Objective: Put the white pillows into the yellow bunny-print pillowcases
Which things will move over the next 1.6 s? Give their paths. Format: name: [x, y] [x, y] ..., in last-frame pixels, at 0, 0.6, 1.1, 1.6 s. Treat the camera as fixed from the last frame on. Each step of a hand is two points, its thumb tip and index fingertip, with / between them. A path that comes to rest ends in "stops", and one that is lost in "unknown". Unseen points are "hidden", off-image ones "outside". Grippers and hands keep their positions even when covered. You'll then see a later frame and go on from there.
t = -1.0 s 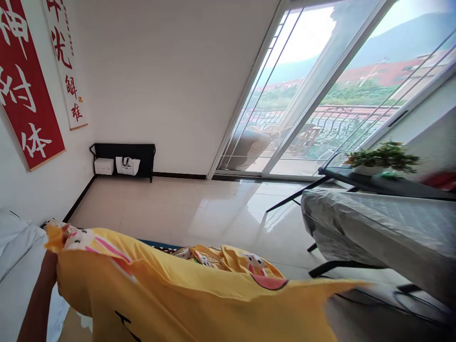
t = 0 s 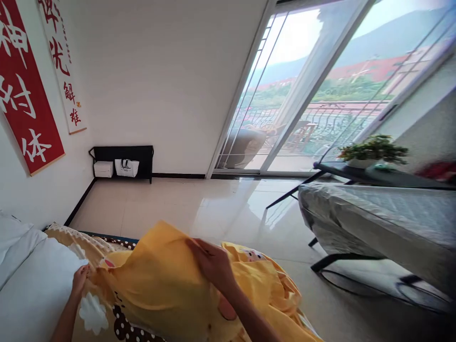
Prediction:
yellow bunny-print pillowcase: [167, 283] [179, 309] [147, 282] [150, 286]
left hand: [91, 261]/[90, 268] [160, 281]/[151, 260] [110, 263]/[106, 260] [102, 252]/[105, 254]
right hand: [188, 242]/[190, 254] [152, 255]/[149, 263] unknown

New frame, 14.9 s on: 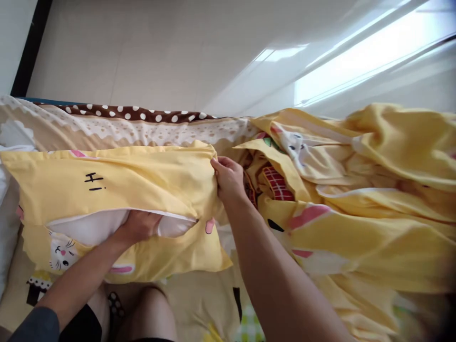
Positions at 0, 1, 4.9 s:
yellow bunny-print pillowcase: [121, 199] [112, 205] [102, 265]
white pillow: [110, 223] [111, 223] [100, 249]
right hand: [207, 160]/[210, 163] [188, 290]/[197, 298] [120, 332]/[119, 310]

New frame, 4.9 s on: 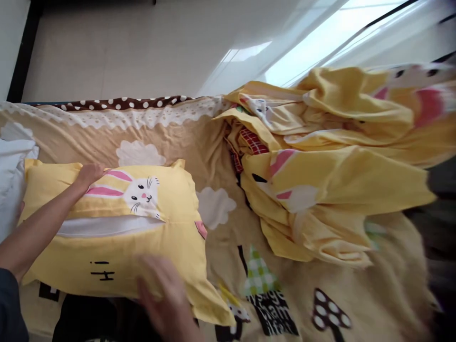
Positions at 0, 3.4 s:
yellow bunny-print pillowcase: [114, 239] [127, 184]
white pillow: [110, 226] [117, 211]
left hand: [116, 170]/[106, 175] [143, 255]/[137, 257]
right hand: [139, 279]/[136, 258] [205, 116]/[212, 105]

